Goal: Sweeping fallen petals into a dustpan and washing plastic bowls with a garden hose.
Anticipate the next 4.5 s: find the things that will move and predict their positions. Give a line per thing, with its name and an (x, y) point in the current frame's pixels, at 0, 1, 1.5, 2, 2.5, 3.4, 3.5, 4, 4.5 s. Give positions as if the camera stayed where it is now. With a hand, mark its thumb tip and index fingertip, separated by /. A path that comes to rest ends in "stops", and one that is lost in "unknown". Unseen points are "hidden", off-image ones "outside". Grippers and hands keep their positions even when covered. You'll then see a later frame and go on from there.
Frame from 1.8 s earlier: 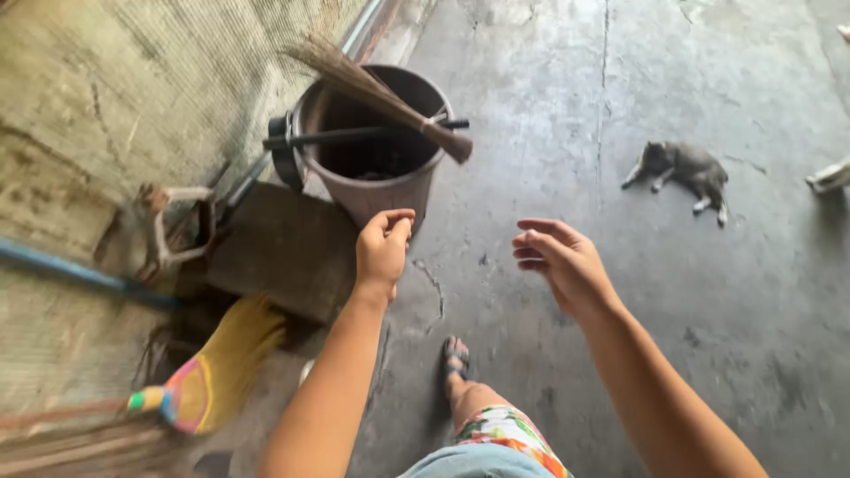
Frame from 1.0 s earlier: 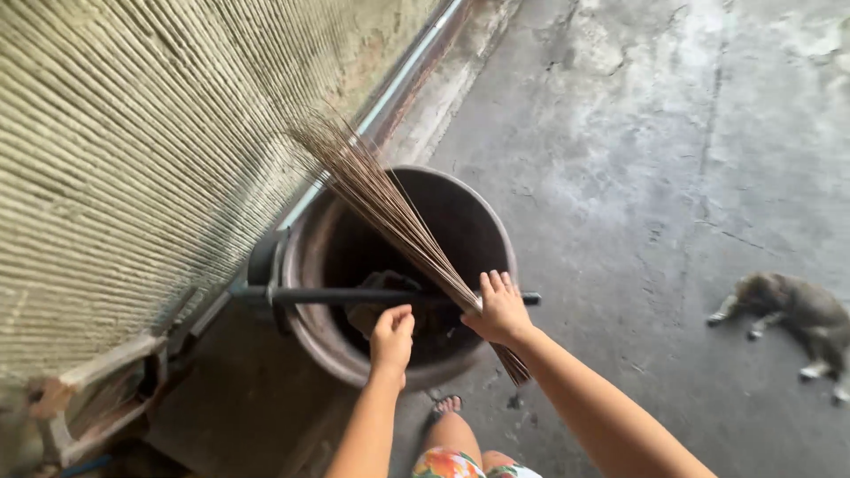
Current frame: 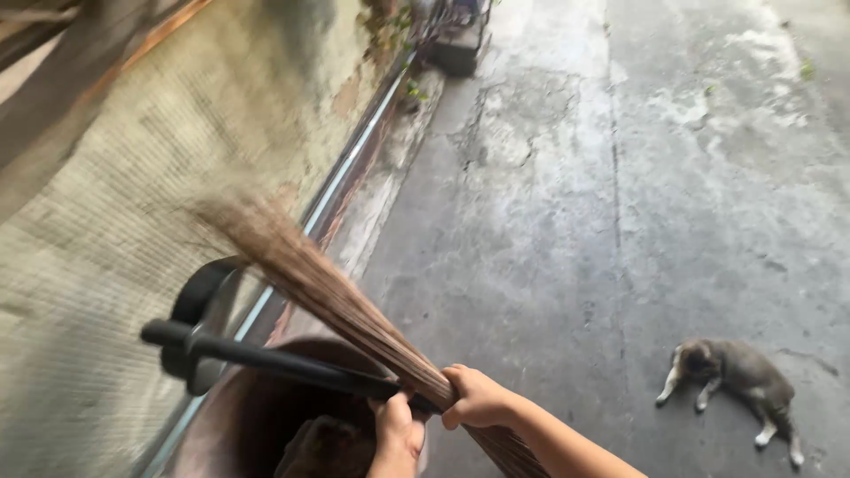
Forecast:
short stick broom with white tie: (359, 325) (701, 73) outside outside outside outside outside outside outside
black long-handled dustpan: (246, 345) (652, 66) outside outside outside outside outside outside outside
left hand: (415, 384)/(384, 381) (663, 105)/(655, 123) (689, 3)/(686, 7) outside outside outside outside outside outside
right hand: (449, 424)/(442, 396) (677, 83)/(666, 94) outside outside outside outside outside outside outside

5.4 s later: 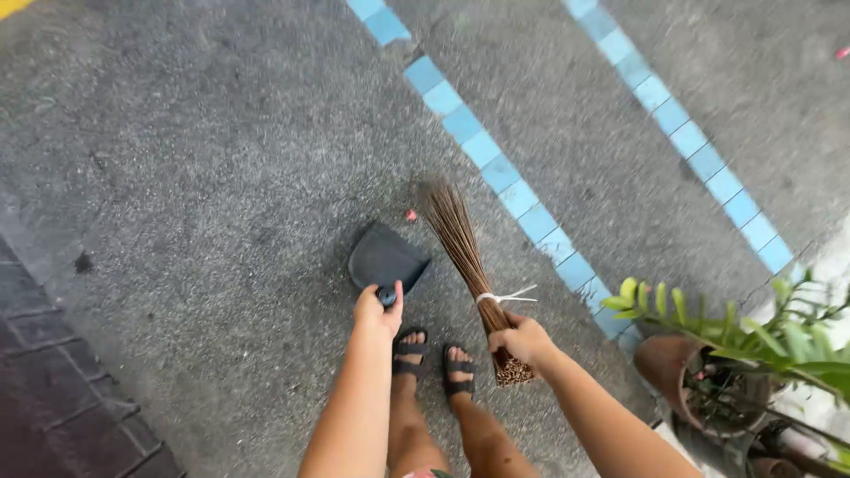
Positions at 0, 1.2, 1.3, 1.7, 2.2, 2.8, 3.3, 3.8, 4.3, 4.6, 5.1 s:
short stick broom with white tie: (478, 285) (687, 319) (683, 314) (668, 308) (783, 203) outside outside outside outside outside outside
black long-handled dustpan: (386, 263) (624, 224) (630, 226) (647, 219) (718, 136) outside outside outside outside outside outside
pink petal: (410, 215) (576, 245) (583, 247) (616, 200) (654, 146) (715, 30) outside outside outside outside hidden
pink petal: (645, 286) (645, 286) (645, 286) (642, 241) (638, 187) (723, 65) outside outside outside outside outside
pink petal: (843, 53) (843, 53) (843, 53) (843, 53) (843, 53) (843, 53) (843, 53) outside outside outside hidden
left hand: (374, 282)/(378, 280) (583, 248)/(577, 252) (597, 249)/(590, 251) (646, 239)/(635, 244) (633, 155)/(631, 167) (756, 9)/(754, 22) outside outside outside outside outside
right hand: (493, 347)/(497, 314) (654, 341)/(655, 341) (651, 332)/(655, 337) (658, 351)/(645, 339) unknown

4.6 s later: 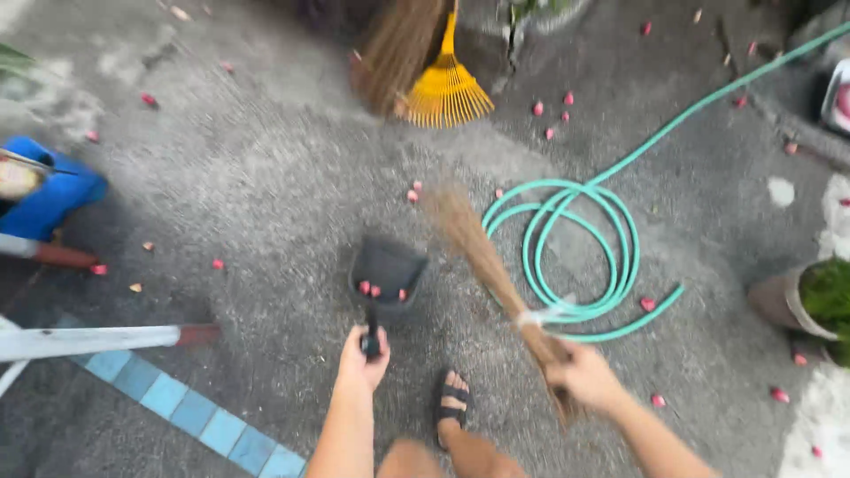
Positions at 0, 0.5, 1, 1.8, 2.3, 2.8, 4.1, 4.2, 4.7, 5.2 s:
short stick broom with white tie: (511, 303) (460, 229) (515, 244) (525, 263) (477, 224) (426, 196) (683, 69) (676, 75) (693, 46) (655, 100)
black long-handled dustpan: (385, 281) (395, 227) (417, 186) (430, 209) (390, 208) (350, 202) (532, 109) (537, 107) (520, 122) (532, 129)
pink petal: (402, 293) (410, 243) hidden hidden hidden hidden hidden hidden hidden hidden
left hand: (363, 330)/(370, 335) (382, 237)/(382, 240) (389, 236)/(388, 243) (402, 235)/(407, 246) (365, 258)/(372, 265) (325, 231)/(331, 239) (506, 160)/(507, 167) (510, 156)/(511, 163) (511, 168)/(514, 175) (550, 182)/(557, 187)
right hand: (548, 385)/(548, 341) (495, 278)/(491, 257) (555, 326)/(554, 295) (574, 351)/(568, 322) (512, 291)/(510, 260) (479, 235)/(466, 217) (726, 106)/(725, 96) (735, 110)/(728, 97) (749, 70)/(745, 69) (736, 96)/(712, 92)

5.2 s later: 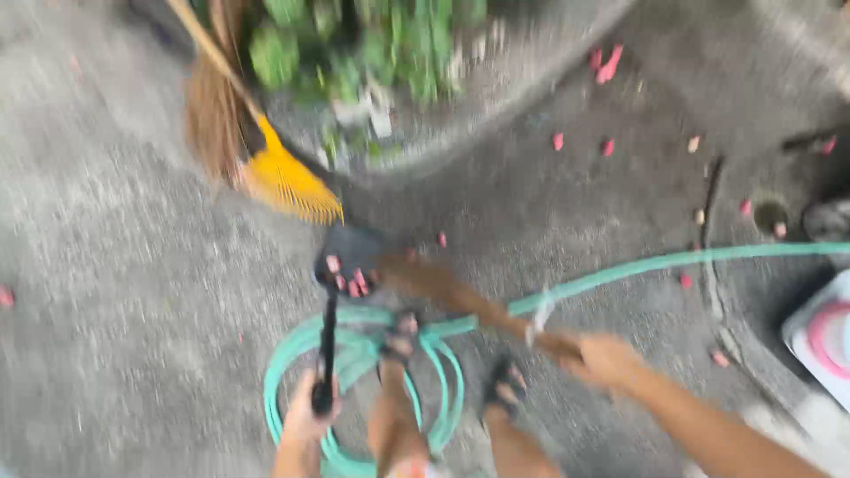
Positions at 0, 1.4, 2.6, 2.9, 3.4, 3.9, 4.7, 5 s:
short stick broom with white tie: (485, 309) (708, 316) (737, 149) (697, 161) (763, 244) (720, 283) (767, 444) outside
black long-handled dustpan: (345, 276) (507, 221) (572, 148) (603, 122) (649, 83) (667, 167) (703, 216) (702, 303)
left hand: (317, 364)/(326, 369) (466, 312)/(463, 307) (536, 188)/(532, 196) (590, 140)/(586, 149) (603, 134)/(601, 142) (599, 198)/(602, 209) (621, 253)/(617, 266) (607, 322)/(602, 333)
right hand: (565, 363)/(557, 331) (722, 346)/(697, 362) (733, 172)/(711, 186) (689, 168)/(666, 188) (731, 257)/(716, 264) (710, 315)/(690, 318) (732, 477)/(721, 476) outside

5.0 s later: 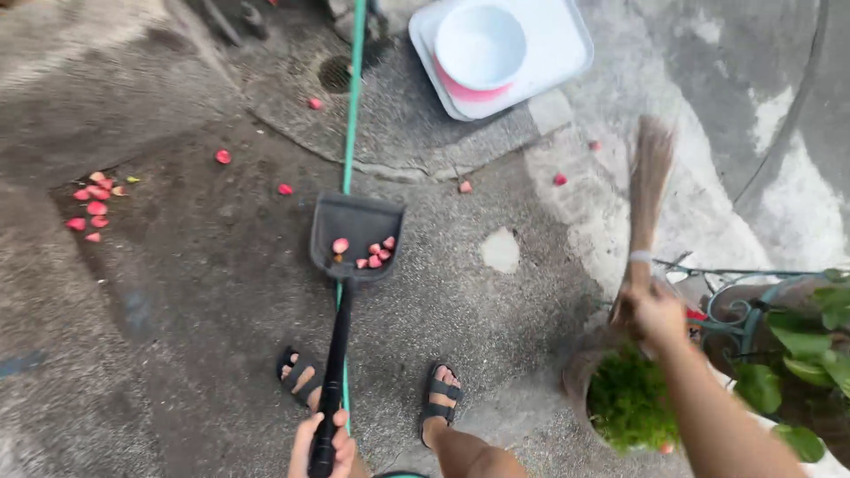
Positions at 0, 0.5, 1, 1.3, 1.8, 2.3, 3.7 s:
short stick broom with white tie: (644, 232) (555, 283) (560, 297) (426, 342) (362, 328) (305, 346) (385, 154)
black long-handled dustpan: (353, 259) (416, 248) (380, 270) (304, 278) (158, 300) (167, 299) (223, 189)
left hand: (320, 412)/(338, 410) (387, 348)/(391, 352) (342, 402)/(350, 402) (282, 439)/(297, 433) (165, 467)/(186, 455) (159, 451)/(178, 446) (264, 305)/(272, 305)
right hand: (618, 292)/(642, 285) (577, 352)/(579, 332) (554, 355)/(555, 352) (461, 415)/(452, 391) (386, 389)/(392, 367) (329, 418)/(347, 408) (439, 184)/(444, 181)

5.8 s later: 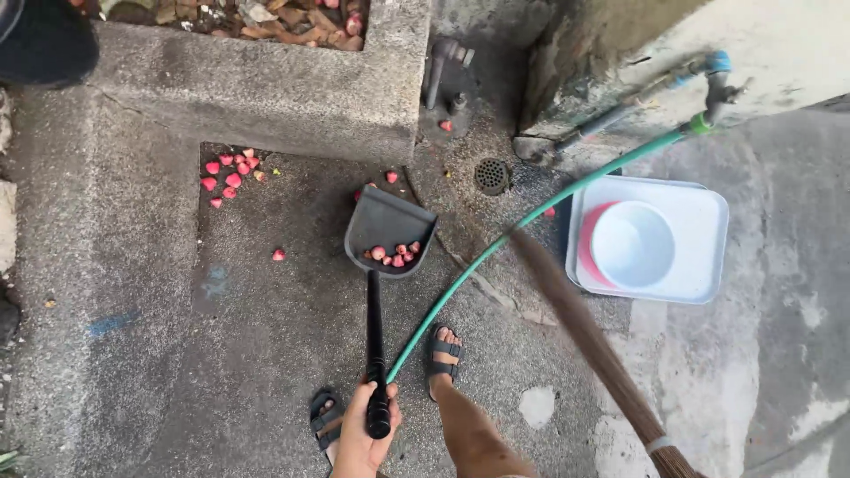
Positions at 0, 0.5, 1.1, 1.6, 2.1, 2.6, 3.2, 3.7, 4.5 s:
short stick broom with white tie: hidden (549, 358) (530, 299) (514, 301) (494, 224) (511, 215) (522, 291) (499, 266) (457, 321)
black long-handled dustpan: (386, 252) (425, 257) (418, 251) (408, 259) (404, 258) (404, 247) (379, 269) (361, 270) (299, 286)
left hand: (375, 387)/(380, 381) (400, 369)/(402, 368) (389, 362)/(390, 360) (377, 379)/(380, 369) (384, 378)/(387, 370) (388, 379)/(392, 371) (372, 399)/(377, 392) (359, 393)/(364, 390) (284, 429)/(290, 425)

